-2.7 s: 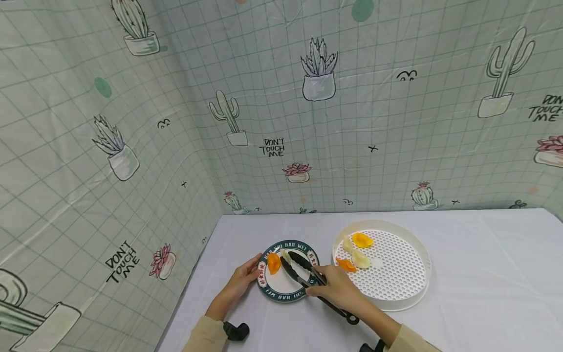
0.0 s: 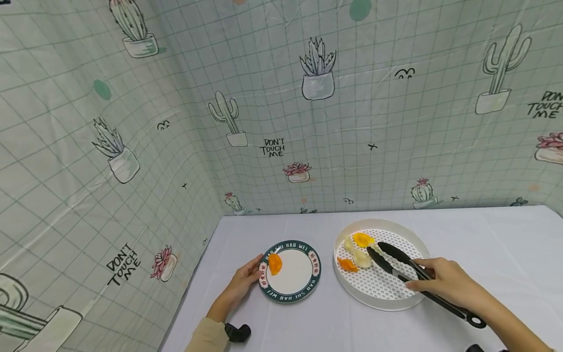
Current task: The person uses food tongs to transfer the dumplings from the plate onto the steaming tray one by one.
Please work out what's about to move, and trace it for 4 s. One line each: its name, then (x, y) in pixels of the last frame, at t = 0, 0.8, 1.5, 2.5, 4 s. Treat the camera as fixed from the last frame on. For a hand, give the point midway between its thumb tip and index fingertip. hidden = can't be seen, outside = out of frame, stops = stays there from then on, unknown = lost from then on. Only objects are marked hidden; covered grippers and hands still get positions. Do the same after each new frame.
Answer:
black and steel food tongs: (422, 282) (352, 271) (311, 279) (306, 286) (357, 287)
orange dumpling: (274, 263) (274, 263) (274, 263) (275, 262) (311, 252)
right hand: (409, 271) (341, 261) (305, 271) (299, 277) (346, 276)

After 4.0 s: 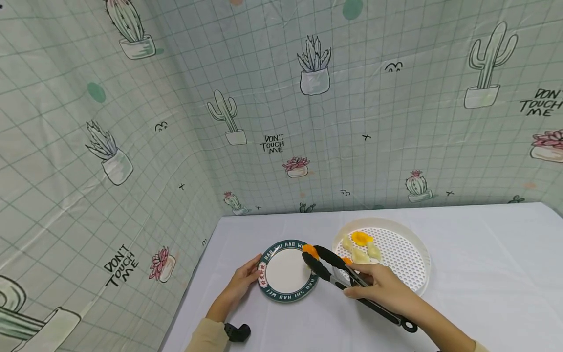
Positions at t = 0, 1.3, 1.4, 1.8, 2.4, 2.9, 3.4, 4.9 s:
black and steel food tongs: (355, 286) (428, 278) (430, 277) (433, 274) (427, 269) (425, 266) (426, 266) (335, 289)
orange dumpling: (310, 251) (380, 236) (381, 235) (386, 234) (386, 238) (387, 237) stops
right hand: (345, 275) (417, 262) (419, 261) (421, 260) (416, 258) (414, 256) (416, 254) (328, 275)

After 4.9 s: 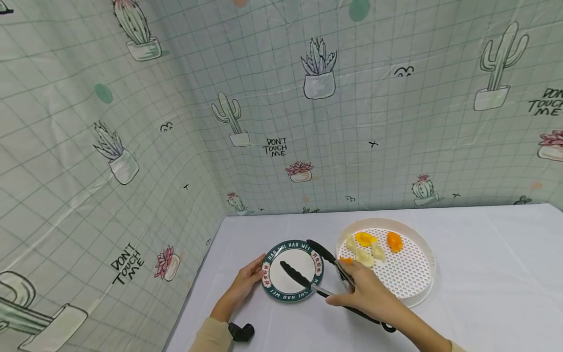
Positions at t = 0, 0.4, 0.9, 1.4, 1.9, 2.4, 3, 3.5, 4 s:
black and steel food tongs: (339, 289) (326, 294) (321, 294) (319, 294) (317, 297) stops
right hand: (332, 276) (320, 285) (318, 285) (317, 286) (315, 290) (316, 291) (317, 292) (318, 282) (334, 265)

